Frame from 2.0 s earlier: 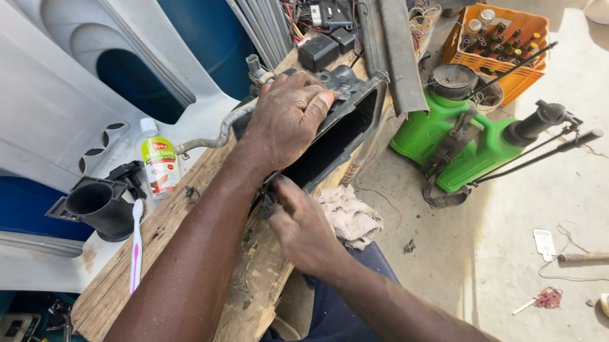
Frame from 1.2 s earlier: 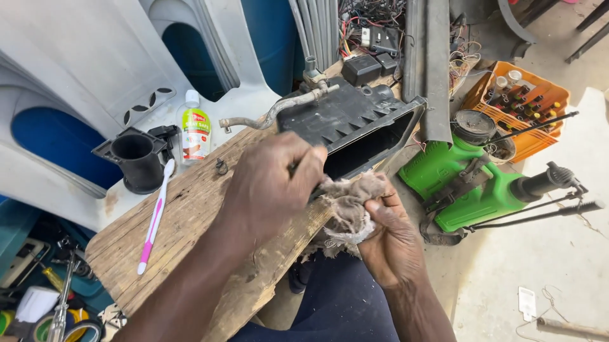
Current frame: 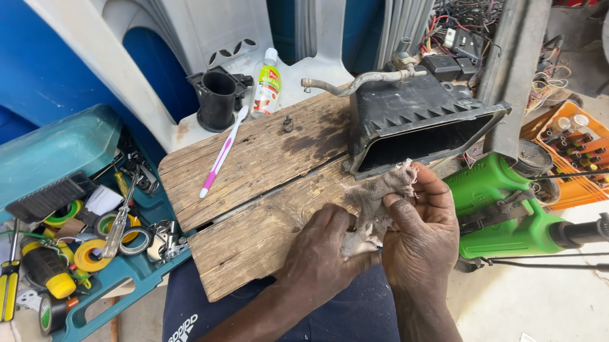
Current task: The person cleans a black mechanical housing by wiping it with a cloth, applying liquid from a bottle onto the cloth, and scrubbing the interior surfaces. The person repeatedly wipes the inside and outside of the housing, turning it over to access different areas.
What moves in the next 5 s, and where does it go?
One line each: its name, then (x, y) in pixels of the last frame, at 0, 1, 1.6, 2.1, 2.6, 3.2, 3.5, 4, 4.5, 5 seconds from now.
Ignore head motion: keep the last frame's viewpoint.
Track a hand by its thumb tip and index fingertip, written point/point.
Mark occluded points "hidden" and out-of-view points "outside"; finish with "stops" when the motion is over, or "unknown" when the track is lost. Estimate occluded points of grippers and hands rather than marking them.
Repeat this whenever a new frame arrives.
black plastic housing: (419, 123) (419, 123) (419, 123) (419, 123) (419, 123) (419, 123) (467, 144) (459, 171) (436, 192) (458, 195)
small dirty cloth scrap: (376, 204) (337, 233) (390, 216) (588, 153) (592, 115) (598, 58) (579, 92) (589, 200) (502, 170) (401, 175)
large frayed pinkish rag: (428, 211) (428, 211) hidden hidden (546, 213) (557, 2) outside (581, 9) stops
left hand: (385, 257)/(356, 226) (348, 223)/(344, 226) (398, 239)/(372, 199) unknown
right hand: (389, 198)/(416, 170) (356, 217)/(374, 234) (443, 172)/(425, 205) outside (465, 238)/(453, 204) outside (595, 13)/(592, 22) outside (502, 168)/(537, 140) (390, 184)/(393, 178)

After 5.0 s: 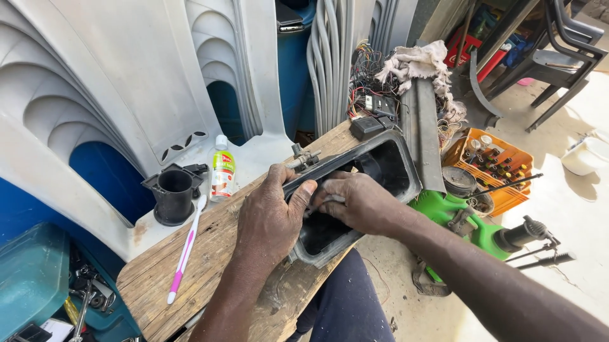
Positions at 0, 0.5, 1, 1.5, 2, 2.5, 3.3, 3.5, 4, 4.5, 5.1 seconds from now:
black plastic housing: (350, 198) (346, 199) (333, 198) (353, 195) (351, 191) (358, 196) (349, 193) (354, 190) (353, 191) (354, 202) (348, 201)
small dirty cloth scrap: (328, 198) (326, 192) (330, 203) hidden hidden hidden hidden hidden hidden hidden (305, 201)
left hand: (308, 178)/(293, 182) (310, 180)/(296, 183) (308, 175)/(296, 180) (313, 181)/(296, 181) (286, 199)/(301, 176) (282, 199)/(297, 177) (288, 194)/(303, 173) (289, 193)/(303, 172) (288, 192)/(301, 171) (289, 202)/(302, 179) (277, 201)/(289, 181)
right hand: (322, 207)/(323, 201) (333, 192)/(340, 197) (335, 188)/(335, 183) (312, 212)/(322, 216) (318, 188)/(330, 194) (316, 195)/(324, 198) (318, 180)/(325, 184) (291, 187)/(296, 191) (299, 207)/(306, 209) (328, 189)/(338, 192) (321, 195)/(329, 192)

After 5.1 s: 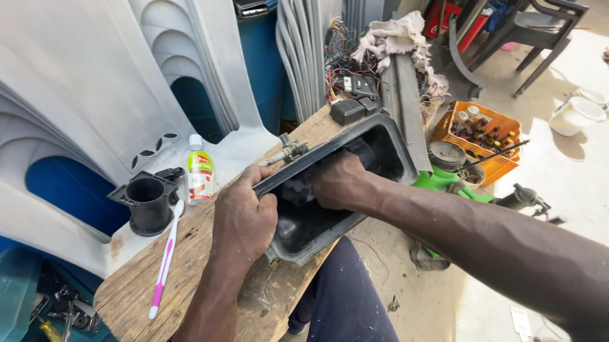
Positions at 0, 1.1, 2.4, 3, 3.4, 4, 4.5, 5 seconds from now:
black plastic housing: (335, 188) (337, 190) (331, 190) (331, 199) (345, 203) (348, 200) (341, 194) (329, 200)
small dirty cloth scrap: (297, 190) hidden (302, 220) (317, 203) (316, 210) (315, 209) (313, 208) (330, 198)
left hand: (265, 194)/(275, 173) (273, 199)/(287, 177) (269, 196)/(286, 178) (265, 196)/(279, 181) (283, 197)/(296, 179) (281, 211)/(295, 178) (291, 200)/(298, 183) (280, 196)/(291, 178)
right hand: (312, 182)/(320, 178) (304, 199)/(308, 201) (295, 228)/(299, 225) (308, 191)/(325, 193) (317, 190)/(323, 194) (301, 218)/(307, 219) (306, 237)/(316, 240) (345, 185)/(353, 190)

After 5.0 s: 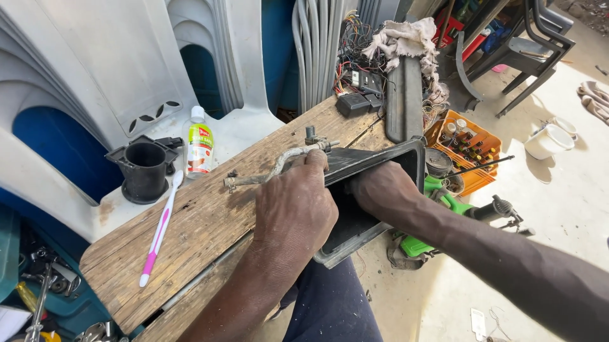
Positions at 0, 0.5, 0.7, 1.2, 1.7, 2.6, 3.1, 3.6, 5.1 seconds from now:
black plastic housing: (360, 195) (357, 184) (360, 181) (359, 181) (364, 181) (370, 186) (372, 183) (375, 177) (383, 176)
small dirty cloth scrap: (353, 194) (376, 185) (383, 169) (355, 177) (350, 174) (341, 182) (337, 186) hidden (352, 180)
left hand: (311, 185)/(322, 169) (300, 175)/(305, 157) (306, 173)/(306, 151) (313, 172)/(307, 160) (313, 172)/(308, 161) (318, 178)/(314, 169) (315, 176)/(309, 173) (320, 179)/(307, 168) (327, 179)/(314, 164)
right hand: (362, 183)/(368, 188) (379, 190)/(373, 185) (386, 178)/(392, 166) (363, 153)/(359, 163) (359, 165)/(347, 162) (323, 191)/(337, 190) (334, 184)/(355, 185) (327, 196)/(347, 213) (345, 223)/(341, 230)

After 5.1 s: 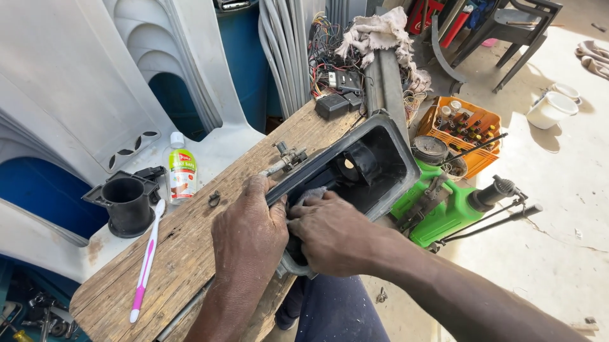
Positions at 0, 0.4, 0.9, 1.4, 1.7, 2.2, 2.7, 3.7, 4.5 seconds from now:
black plastic housing: (341, 190) (343, 202) (313, 207) (313, 204) (316, 201) (331, 205) (287, 151) (259, 160) (276, 195)
small dirty cloth scrap: (311, 198) (323, 197) (337, 197) (308, 202) (291, 205) (361, 200) (383, 127) (287, 157) (308, 174)
small metal hose clamp: (214, 199) (214, 199) (214, 199) hidden hidden hidden hidden (175, 311) (170, 305)
left hand: (284, 201)/(270, 187) (288, 212)/(282, 192) (269, 207)/(276, 201) (270, 204)/(274, 199) (262, 203)/(265, 189) (275, 203)/(276, 187) (269, 182)/(246, 186) (154, 308)/(167, 286) (241, 135)/(235, 114)
right hand: (307, 242)/(306, 250) (309, 238)/(321, 245) (337, 198)/(336, 189) (303, 203)/(318, 208) (272, 248)/(279, 243) (374, 232)/(365, 212) (390, 135)/(393, 119) (310, 169)/(291, 150) (329, 180)/(312, 177)

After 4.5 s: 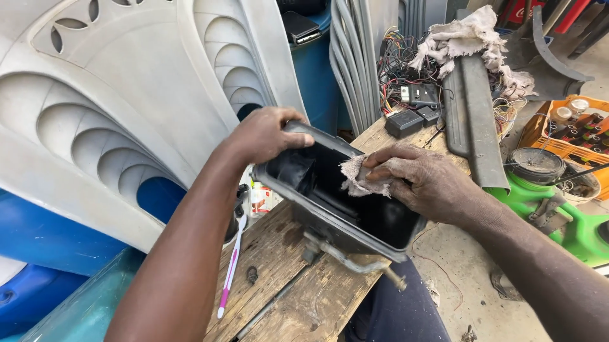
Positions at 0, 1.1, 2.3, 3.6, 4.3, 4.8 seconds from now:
black plastic housing: (335, 195) (361, 181) (328, 161) (325, 188) (332, 193) (327, 191)
small dirty cloth scrap: (364, 177) hidden (300, 212) (356, 208) (351, 199) (348, 194)
left hand: (307, 144)/(303, 127) (288, 204)/(288, 182) (257, 209)/(263, 217) (277, 190)/(281, 191) (279, 185)/(283, 189) (269, 182)/(274, 188)
right hand: (383, 183)/(367, 180) (306, 201)/(299, 198) (304, 266)/(291, 226) (355, 202)/(363, 192) (306, 197)/(312, 201) (330, 173)/(336, 176)

